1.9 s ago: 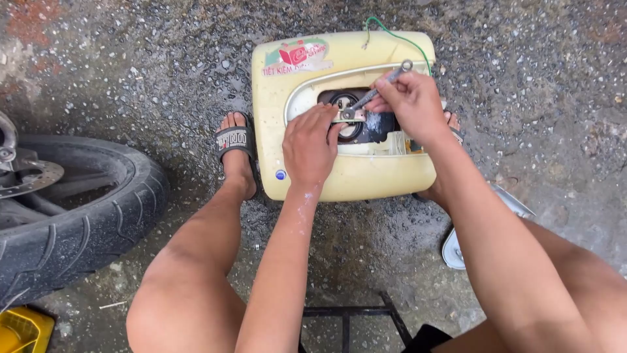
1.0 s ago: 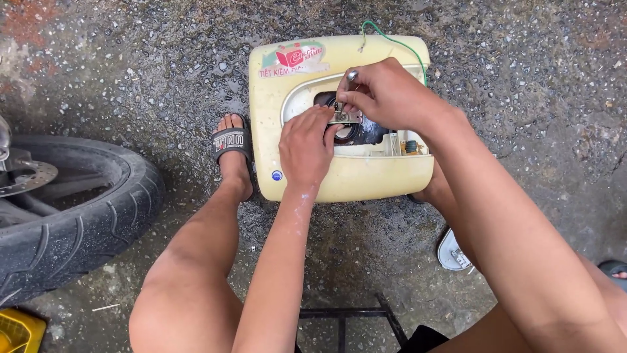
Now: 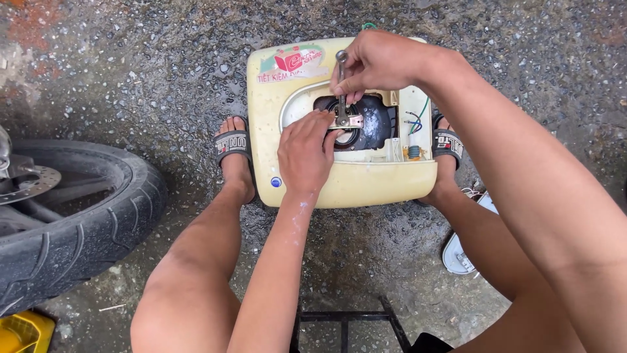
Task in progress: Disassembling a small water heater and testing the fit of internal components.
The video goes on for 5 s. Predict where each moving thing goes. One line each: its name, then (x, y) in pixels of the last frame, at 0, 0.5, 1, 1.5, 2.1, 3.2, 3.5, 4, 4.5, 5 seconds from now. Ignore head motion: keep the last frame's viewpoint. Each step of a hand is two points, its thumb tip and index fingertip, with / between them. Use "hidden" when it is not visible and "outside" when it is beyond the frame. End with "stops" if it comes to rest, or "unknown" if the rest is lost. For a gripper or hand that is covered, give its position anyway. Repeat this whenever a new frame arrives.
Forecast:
silver combination wrench: (342, 86) (342, 90) (348, 96) (373, 94) (352, 107) (339, 109) (335, 109) (337, 109) (343, 108) (350, 104)
right hand: (338, 96)/(343, 95) (343, 99)/(344, 82) (343, 96)/(349, 79) (366, 99)/(380, 91) (353, 102)/(368, 93) (332, 108)/(344, 93) (332, 111)/(342, 94) (331, 99)/(341, 90) (339, 101)/(355, 88) (350, 100)/(353, 89)

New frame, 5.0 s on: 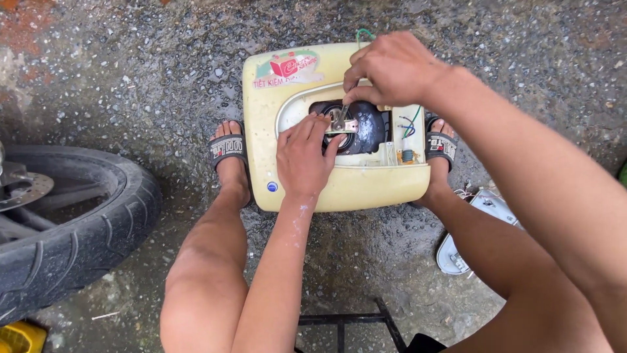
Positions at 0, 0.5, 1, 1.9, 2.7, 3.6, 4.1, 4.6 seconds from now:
right hand: (346, 104)/(349, 93) (356, 105)/(364, 103) (334, 101)/(346, 97) (319, 102)/(329, 107) (330, 100)/(330, 104) (332, 96)/(333, 96) (327, 97)/(334, 102) (334, 107)/(340, 96)

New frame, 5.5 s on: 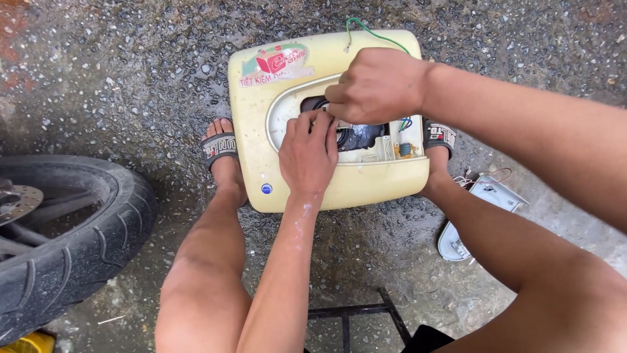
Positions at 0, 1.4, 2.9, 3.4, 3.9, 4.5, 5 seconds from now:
silver combination wrench: hidden (370, 81) (356, 119) stops
left hand: (331, 121)/(328, 122) (331, 108)/(328, 113) (331, 141)/(332, 123) (333, 142)/(338, 125) (333, 141)/(338, 125) (348, 146)/(341, 124) (347, 146)/(342, 124)
right hand: (343, 100)/(359, 103) (352, 100)/(369, 85) (368, 108)/(370, 105) (366, 106)/(362, 107) (366, 104)/(363, 106) (359, 109)/(366, 106) (361, 107)/(370, 108)

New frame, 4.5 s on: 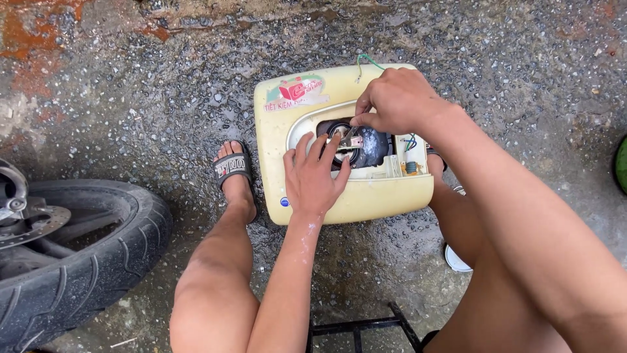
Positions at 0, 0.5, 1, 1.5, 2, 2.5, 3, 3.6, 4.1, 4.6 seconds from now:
silver combination wrench: (353, 130) (351, 131) (355, 129) (352, 127) (345, 132) (347, 133) (353, 135) (356, 139) (352, 90) (347, 132)
right hand: (354, 122)/(360, 120) (356, 121)/(364, 121) (361, 119)/(364, 120) (349, 121)/(366, 119) (345, 128)/(369, 107) (345, 126)/(369, 113) (357, 125)/(379, 127) (367, 132)/(382, 135) (360, 85)/(390, 86) (354, 122)/(368, 117)

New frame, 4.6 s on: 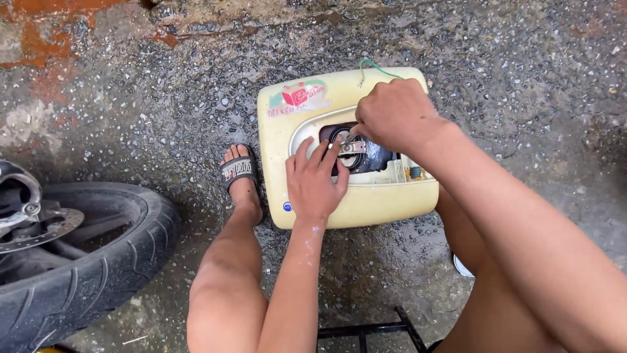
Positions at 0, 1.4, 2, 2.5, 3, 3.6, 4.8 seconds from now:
silver combination wrench: (351, 136) (348, 118) (353, 124) (360, 126) (373, 127) (384, 113) (526, 313)
left hand: (337, 160)/(341, 140) (348, 144)/(344, 143) (349, 144)/(345, 141) (354, 140)/(346, 137) (358, 141)/(351, 137) (358, 142)/(352, 137) (348, 148)/(346, 131)
right hand: (357, 127)/(372, 122) (335, 55)/(332, 84) (368, 55)/(364, 88) (406, 70)/(385, 87) (419, 82)/(399, 92) (394, 95)/(389, 89) (516, 329)/(515, 327)

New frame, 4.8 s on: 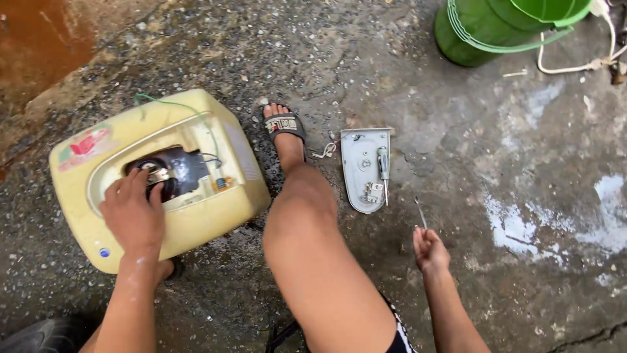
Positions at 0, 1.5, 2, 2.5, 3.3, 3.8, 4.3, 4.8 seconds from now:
silver combination wrench: (421, 215) (404, 197) (404, 197) (404, 197) (404, 197) (404, 197) (404, 197) hidden
grey thermostat with probe: (373, 192) (369, 194) (369, 156) (287, 89) (163, 184) (127, 162) (49, 139) outside
red and white wire bundle: (329, 148) (329, 148) (329, 148) (329, 148) (329, 148) (327, 142) (273, 55) outside
left hand: (156, 184)/(144, 172) (166, 194)/(138, 174) (260, 158)/(248, 128) (295, 101)/(285, 99) (129, 189)/(142, 176) (115, 168)/(92, 145) (43, 158)/(39, 139) outside
right hand: (427, 231)/(426, 230) (367, 206)/(372, 184) (381, 141)/(381, 150) (296, 90)/(312, 81) (326, 157)/(333, 171) (326, 145)/(330, 150) (284, 74)/(286, 73) (1, 8)/outside

